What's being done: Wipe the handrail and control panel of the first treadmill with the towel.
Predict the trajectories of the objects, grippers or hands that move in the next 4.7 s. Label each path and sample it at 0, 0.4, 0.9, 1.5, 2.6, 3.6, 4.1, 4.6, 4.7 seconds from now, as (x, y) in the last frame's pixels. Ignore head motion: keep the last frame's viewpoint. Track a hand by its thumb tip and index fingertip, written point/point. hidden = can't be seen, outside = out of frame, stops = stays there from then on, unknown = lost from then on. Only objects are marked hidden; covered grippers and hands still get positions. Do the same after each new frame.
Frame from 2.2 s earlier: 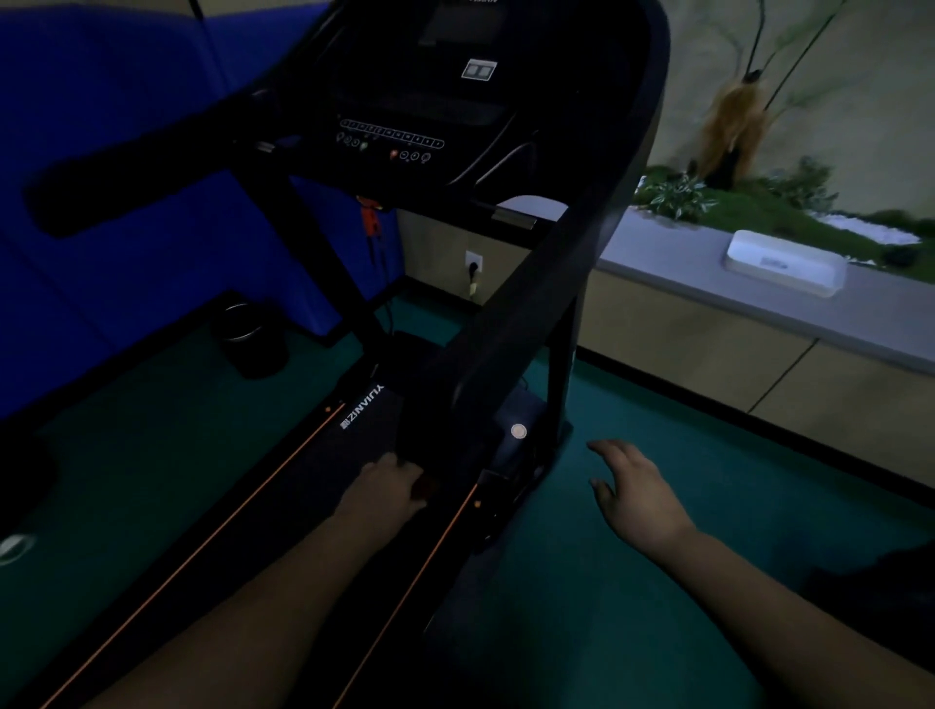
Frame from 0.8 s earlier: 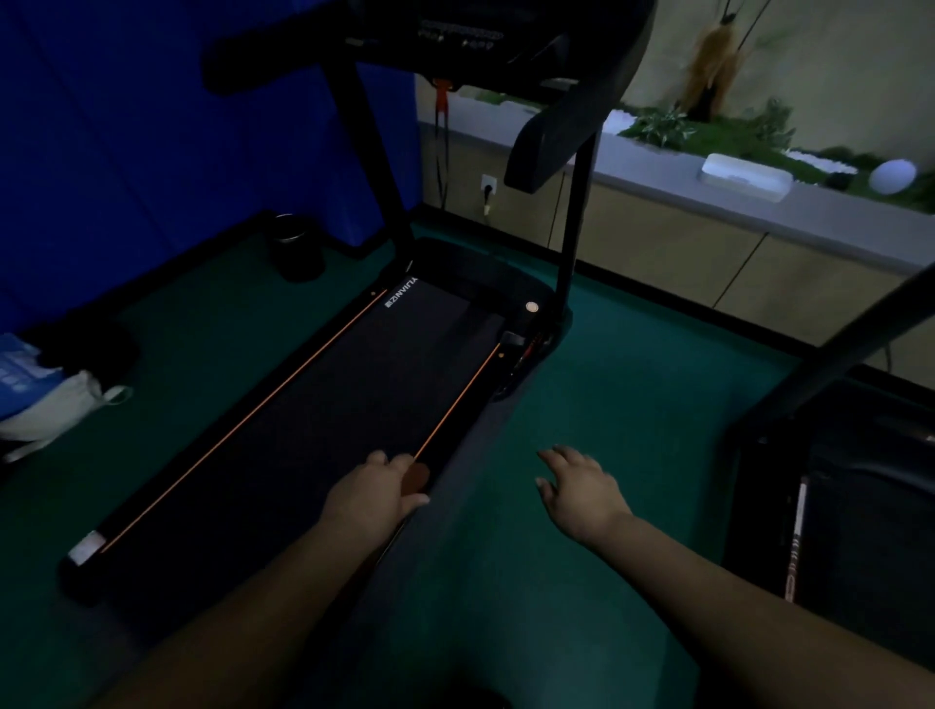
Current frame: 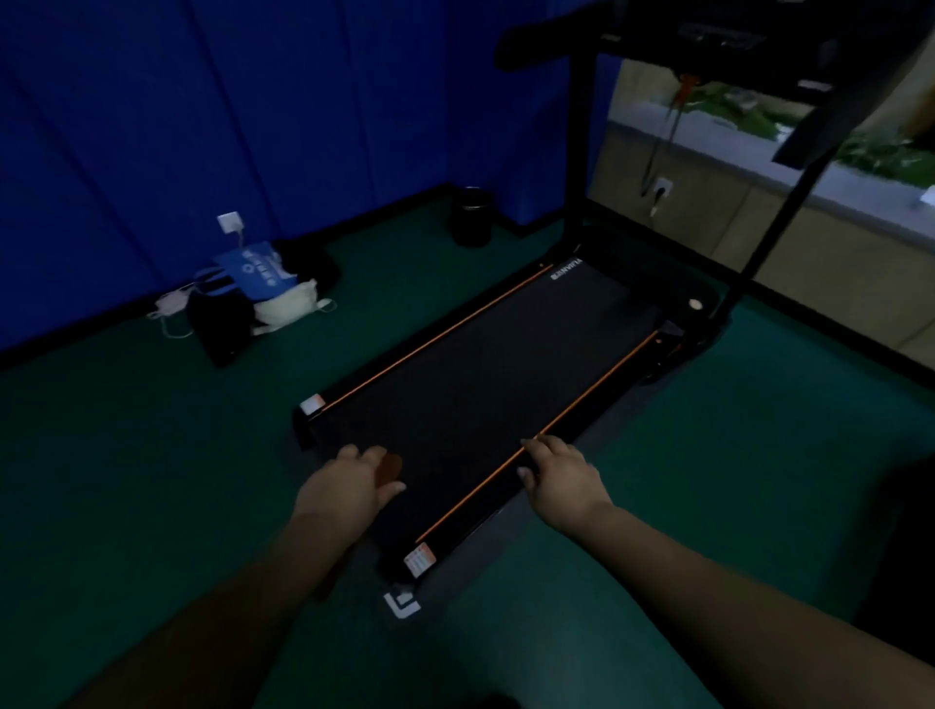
reddish-brown towel: (387, 469) (260, 506) (108, 475) (156, 357) (200, 216) (327, 130) (387, 100) (452, 70) (444, 71)
left hand: (403, 476)/(381, 441) (276, 510)/(253, 487) (118, 482)/(111, 454) (159, 359)/(161, 341) (194, 221)/(216, 206) (325, 131)/(341, 123) (385, 100)/(399, 93) (452, 69)/(465, 60) (464, 54)/(477, 47)
right hand: (520, 464)/(523, 434) (412, 455)/(415, 426) (275, 451)/(299, 426) (271, 350)/(295, 339) (244, 241)/(270, 239) (357, 150)/(376, 153) (412, 110)/(429, 110) (473, 61)/(493, 57) (478, 50)/(499, 44)

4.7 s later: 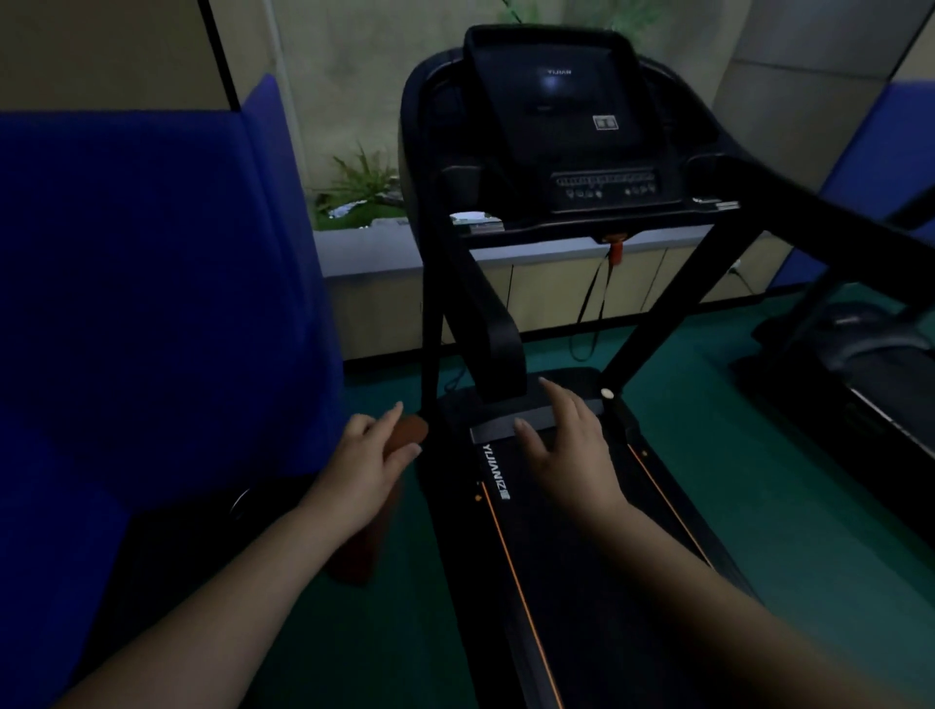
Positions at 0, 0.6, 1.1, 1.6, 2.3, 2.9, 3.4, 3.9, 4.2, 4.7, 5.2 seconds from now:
reddish-brown towel: (383, 504) (476, 269) (486, 274) (494, 287) (465, 245) (465, 239) (470, 256) (466, 248) (471, 259) (464, 246) (488, 291)
left hand: (416, 435)/(398, 391) (471, 264)/(485, 245) (475, 256)/(493, 261) (483, 283)/(499, 279) (459, 240)/(476, 236) (453, 239)/(471, 240) (458, 260)/(478, 253) (450, 241)/(466, 228) (457, 255)/(477, 252) (449, 236)/(470, 240) (472, 289)/(498, 289)
right hand: (516, 419)/(542, 375) (475, 341)/(510, 317) (469, 331)/(508, 316) (475, 337)/(510, 320) (470, 301)/(501, 293) (448, 277)/(471, 271) (448, 278)/(470, 270) (451, 281)/(476, 276) (452, 280)/(478, 276) (457, 285)/(482, 275) (472, 336)/(507, 313)

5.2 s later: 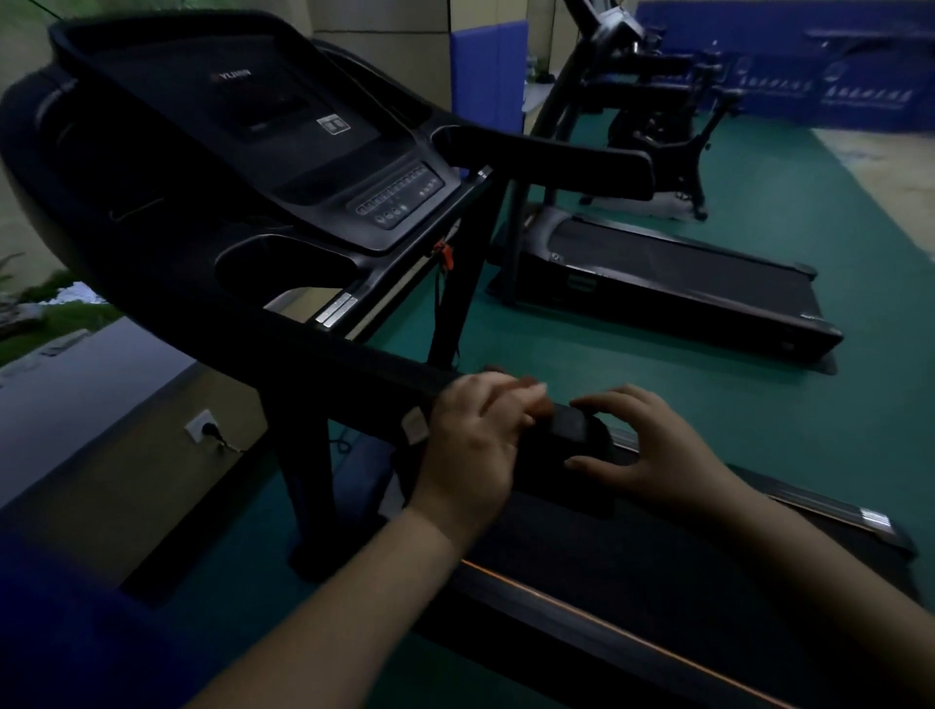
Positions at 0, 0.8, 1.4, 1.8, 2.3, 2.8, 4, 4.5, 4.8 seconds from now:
reddish-brown towel: (529, 398) (588, 417) (505, 432) (504, 429) (493, 389) (446, 407) (320, 375) (282, 368) (276, 350)
left hand: (511, 410)/(530, 386) (573, 422)/(591, 404) (641, 502)/(628, 499) (652, 476)/(647, 472) (488, 403)/(481, 370) (457, 427)/(427, 390) (318, 364)/(293, 356) (286, 368)/(257, 357) (269, 353)/(240, 335)
right hand: (564, 465)/(564, 406) (611, 516)/(606, 445) (604, 516)/(608, 461) (607, 520)/(610, 458) (561, 398)/(545, 384) (493, 392)/(470, 379) (374, 361)/(343, 341) stops

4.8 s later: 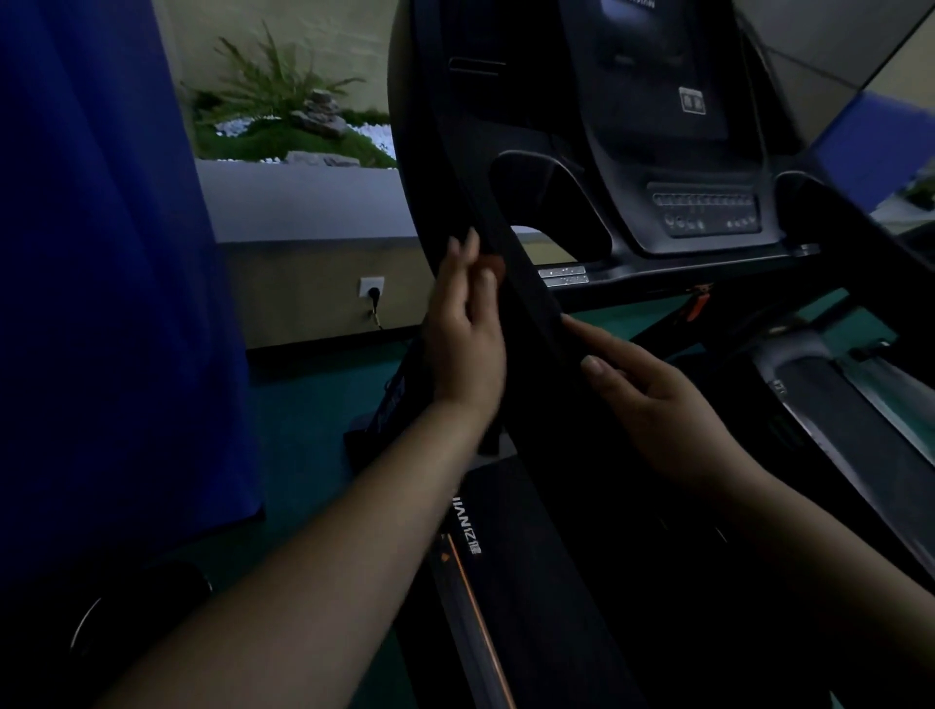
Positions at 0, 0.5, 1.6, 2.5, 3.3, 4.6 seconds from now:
reddish-brown towel: (489, 270) (482, 255) (669, 586) (726, 642) (898, 443) (578, 357)
left hand: (481, 269)/(471, 232) (475, 255)/(463, 215) (665, 592)/(646, 517) (721, 638)/(703, 559) (693, 378)/(644, 301) (627, 384)/(608, 313)
right hand: (582, 360)/(561, 314) (582, 359)/(563, 312) (655, 457)/(622, 404) (692, 498)/(650, 447) outside/(889, 352) (594, 353)/(588, 306)

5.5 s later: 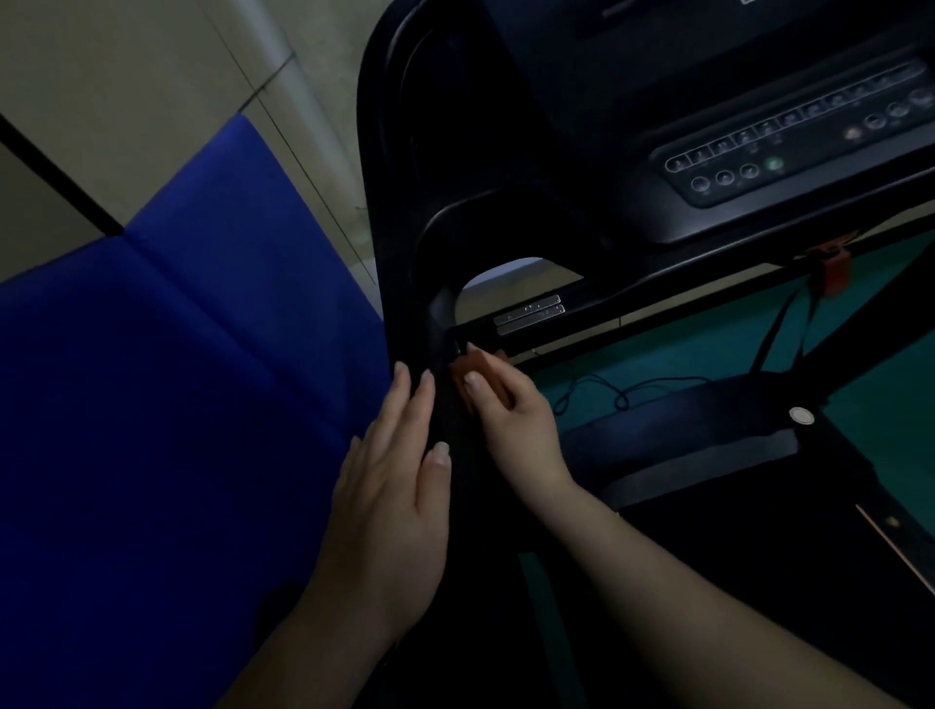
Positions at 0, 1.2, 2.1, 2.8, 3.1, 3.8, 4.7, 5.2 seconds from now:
reddish-brown towel: (472, 377) (464, 375) (523, 575) (493, 567) outside outside (503, 701) (537, 664)
left hand: (439, 441)/(436, 357) (425, 398)/(411, 326) (430, 481)/(424, 401) (467, 700)/(454, 541) outside/(454, 639) outside/(463, 628) outside/(472, 588) outside/(450, 577)
right hand: (464, 374)/(461, 340) (463, 379)/(456, 344) (526, 594)/(504, 523) (512, 561)/(480, 499) outside outside/(535, 692) (514, 704)/(486, 615) (547, 667)/(514, 598)

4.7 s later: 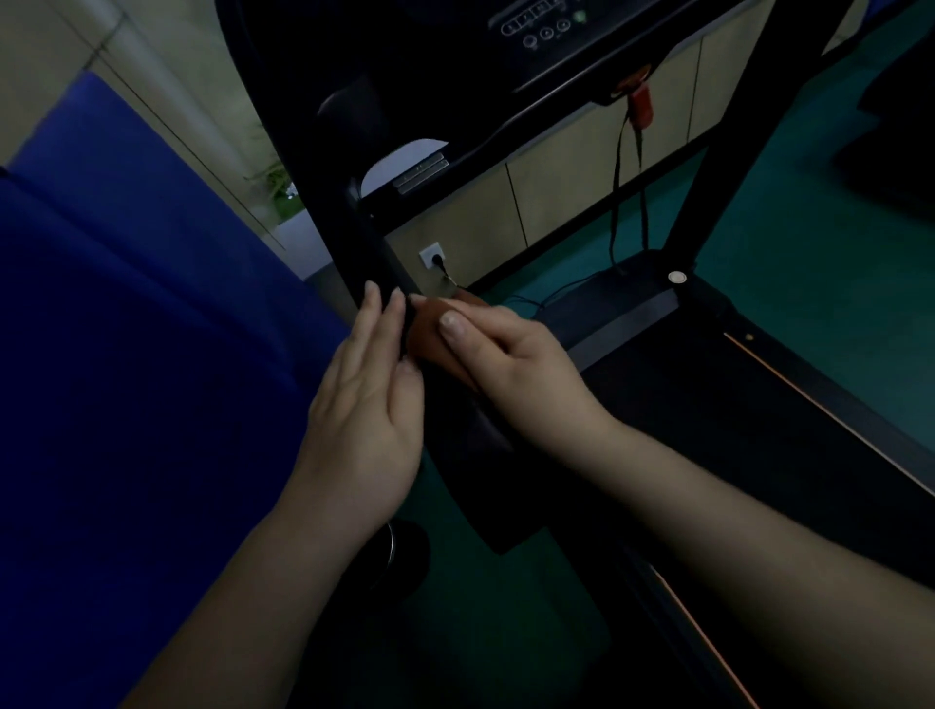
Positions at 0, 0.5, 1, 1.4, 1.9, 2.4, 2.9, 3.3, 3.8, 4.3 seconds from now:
reddish-brown towel: (437, 338) (461, 338) (405, 269) (448, 212) (411, 141) (399, 148) (402, 150) (413, 150) (371, 182) (382, 175)
left hand: (409, 357)/(401, 276) (403, 348)/(386, 279) (379, 288)/(362, 226) (367, 247)/(347, 196) (323, 182)/(346, 155) (309, 172)/(338, 151) (310, 175)/(340, 163) stops
right hand: (441, 323)/(416, 297) (464, 326)/(439, 310) (403, 260)/(383, 242) (432, 168)/(421, 165) (411, 141)/(417, 114) (396, 122)/(403, 147) (405, 140)/(404, 139) (402, 159)/(414, 146) (367, 199)/(363, 176) (381, 187)/(379, 165)

